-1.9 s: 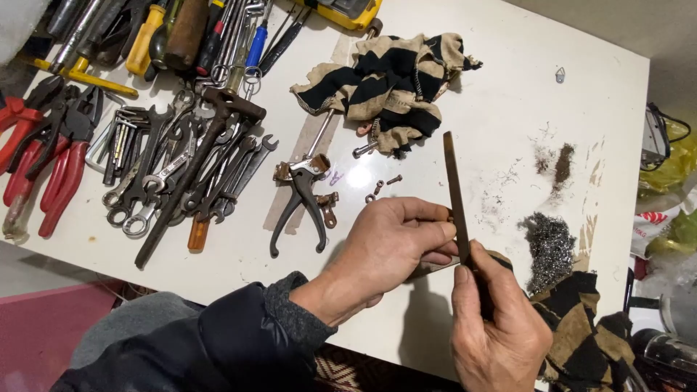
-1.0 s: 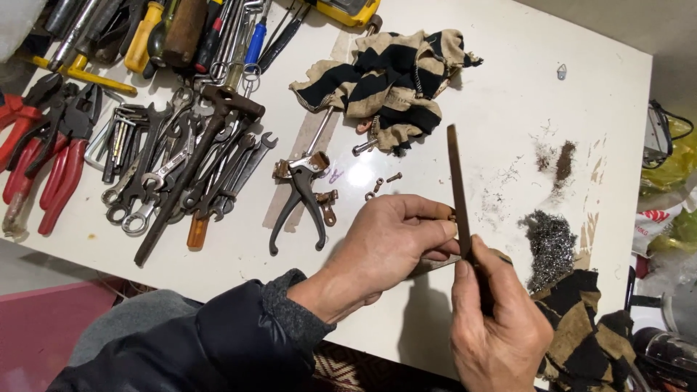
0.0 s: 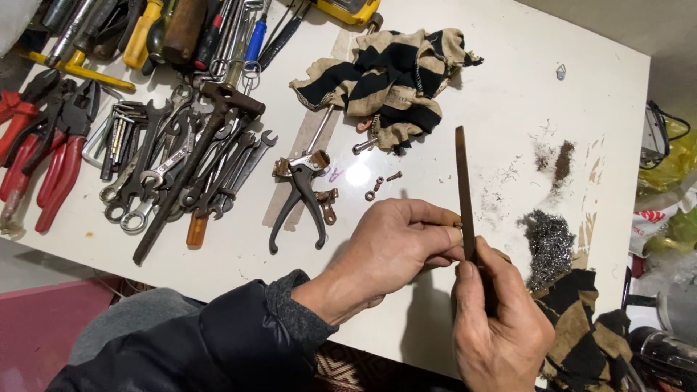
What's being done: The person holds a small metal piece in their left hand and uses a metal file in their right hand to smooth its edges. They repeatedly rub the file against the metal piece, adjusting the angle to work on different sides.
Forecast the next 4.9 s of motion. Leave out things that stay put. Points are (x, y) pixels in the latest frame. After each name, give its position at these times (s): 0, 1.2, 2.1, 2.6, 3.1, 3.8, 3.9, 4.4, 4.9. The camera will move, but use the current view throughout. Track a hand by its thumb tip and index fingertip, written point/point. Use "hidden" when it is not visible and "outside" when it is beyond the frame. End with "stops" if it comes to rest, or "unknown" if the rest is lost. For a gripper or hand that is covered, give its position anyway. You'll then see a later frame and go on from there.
small brass-colored metal piece: (461, 225) (457, 223) (453, 218) (450, 221) (452, 214) (448, 213) (447, 211) (448, 218) (453, 223)
left hand: (461, 235)/(463, 228) (461, 233)/(462, 226) (451, 228)/(461, 220) (451, 229)/(457, 218) (452, 224)/(455, 217) (451, 223)/(454, 219) (450, 220)/(452, 215) (451, 228)/(453, 219) (454, 234)/(461, 227)

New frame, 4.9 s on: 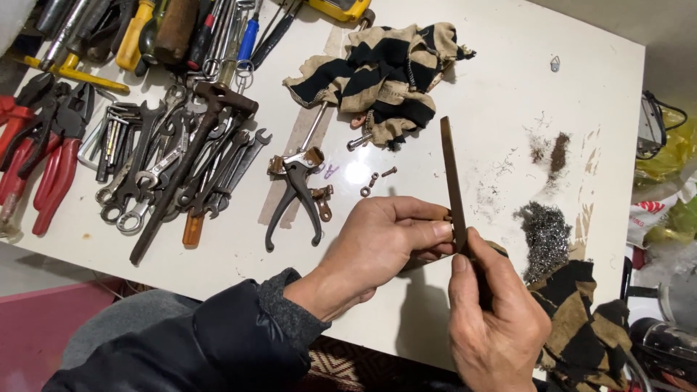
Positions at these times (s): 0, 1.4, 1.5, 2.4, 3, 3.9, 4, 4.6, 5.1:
rusty flat metal file: (457, 209) (455, 209) (457, 216) (466, 200) (453, 210) (464, 210) (465, 215) (462, 258) (457, 269)
left hand: (450, 229)/(457, 222) (448, 217)/(453, 208) (449, 221)/(452, 210) (453, 230)/(460, 218) (448, 227)/(455, 220) (453, 237)/(462, 229) (447, 233)/(452, 222) (444, 235)/(450, 227) (447, 232)/(452, 227)
right hand: (464, 261)/(475, 235) (461, 263)/(473, 235) (461, 265)/(474, 238) (470, 256)/(480, 223) (461, 262)/(469, 231) (467, 260)/(473, 231) (468, 265)/(475, 236) (466, 304)/(479, 278) (461, 314)/(475, 291)

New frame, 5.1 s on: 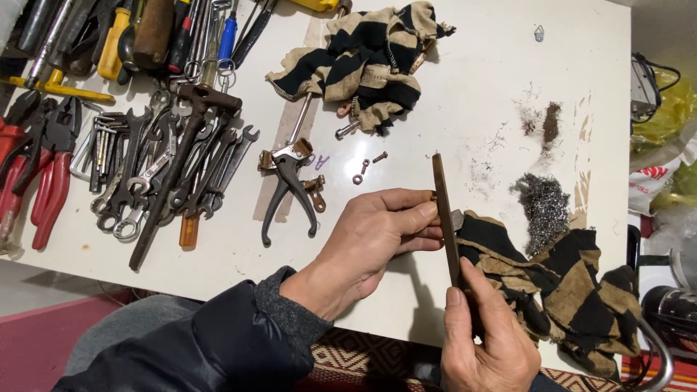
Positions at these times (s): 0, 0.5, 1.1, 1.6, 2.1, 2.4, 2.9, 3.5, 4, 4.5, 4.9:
rusty flat metal file: (451, 244) (459, 231) (455, 228) (454, 227) (464, 226) (456, 231) (453, 231) (454, 230) (458, 230) stops
small brass-colored metal piece: (433, 199) (445, 211) (444, 211) (441, 208) (445, 209) (443, 209) (440, 206) (443, 216) (444, 213) (450, 221) (450, 220)
left hand: (436, 207)/(442, 203) (443, 217)/(455, 212) (443, 220)/(456, 219) (442, 216)/(451, 216) (446, 216)/(446, 214) (446, 219)/(446, 214) (443, 217)/(443, 212) (446, 224)/(447, 218) (447, 220)/(449, 215) (452, 231)/(453, 223) (451, 230)/(454, 223)
right hand: (457, 289)/(470, 264) (464, 272)/(473, 250) (463, 274)/(470, 249) (462, 274)/(472, 248) (470, 277)/(482, 249) (466, 280)/(476, 254) (463, 280)/(473, 254) (461, 276)/(471, 252) (462, 278)/(477, 252) stops

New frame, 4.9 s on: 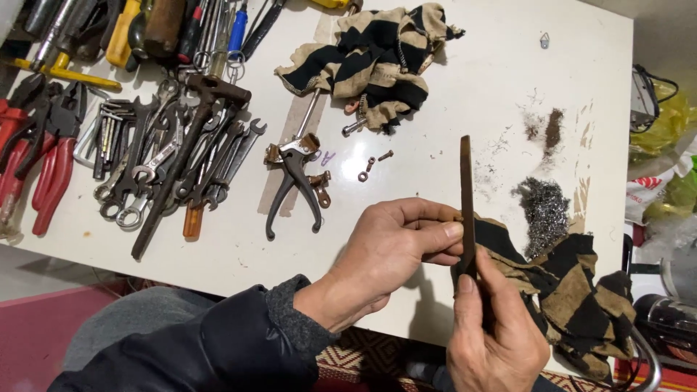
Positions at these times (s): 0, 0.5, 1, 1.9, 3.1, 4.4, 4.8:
small brass-colored metal piece: (458, 219) (456, 212) (453, 209) (449, 205) (449, 212) (458, 223) (454, 219)
left hand: (460, 229)/(462, 222) (458, 220)/(458, 216) (455, 219)/(458, 212) (450, 213)/(453, 209) (452, 219)/(454, 215) (461, 233)/(462, 229) (457, 226)/(459, 223)
right hand: (469, 277)/(485, 249) (457, 281)/(469, 254) (463, 280)/(465, 251) (465, 281)/(468, 246) (465, 284)/(476, 248) (468, 277)/(480, 242) (468, 277)/(471, 243)

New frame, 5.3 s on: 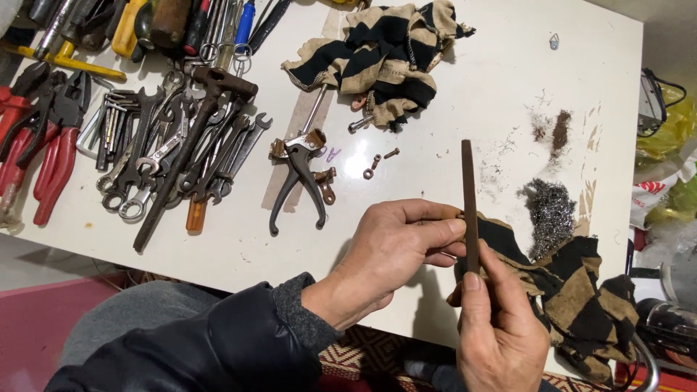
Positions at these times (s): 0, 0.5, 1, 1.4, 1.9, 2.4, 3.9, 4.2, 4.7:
rusty flat metal file: (472, 230) (471, 229) (474, 230) (474, 229) (477, 223) (477, 216) (472, 219) stops
left hand: (463, 225)/(465, 221) (466, 228)/(466, 223) (467, 230)/(467, 224) (467, 227)/(467, 224) (469, 234)/(472, 226) (470, 237)/(470, 227) (463, 227)/(469, 226) (461, 228)/(466, 225) (461, 233)/(468, 231)

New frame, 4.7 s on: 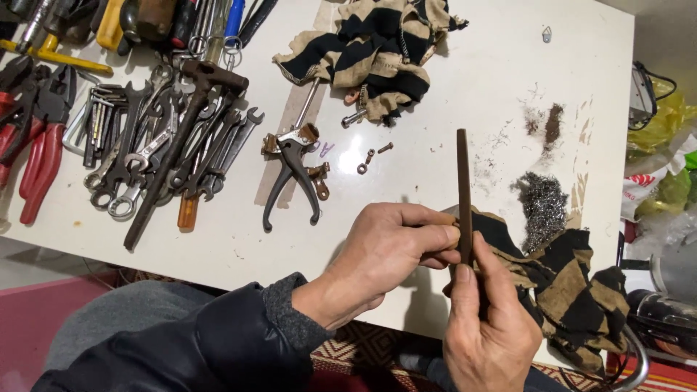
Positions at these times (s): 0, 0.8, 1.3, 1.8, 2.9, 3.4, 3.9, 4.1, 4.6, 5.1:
small brass-colored metal piece: (456, 223) (460, 225) (462, 230) (466, 234) (462, 233) (462, 234) (467, 238) (463, 236) stops
left hand: (457, 233)/(464, 231) (461, 234)/(463, 226) (464, 242)/(466, 232) (467, 245)/(473, 238) stops

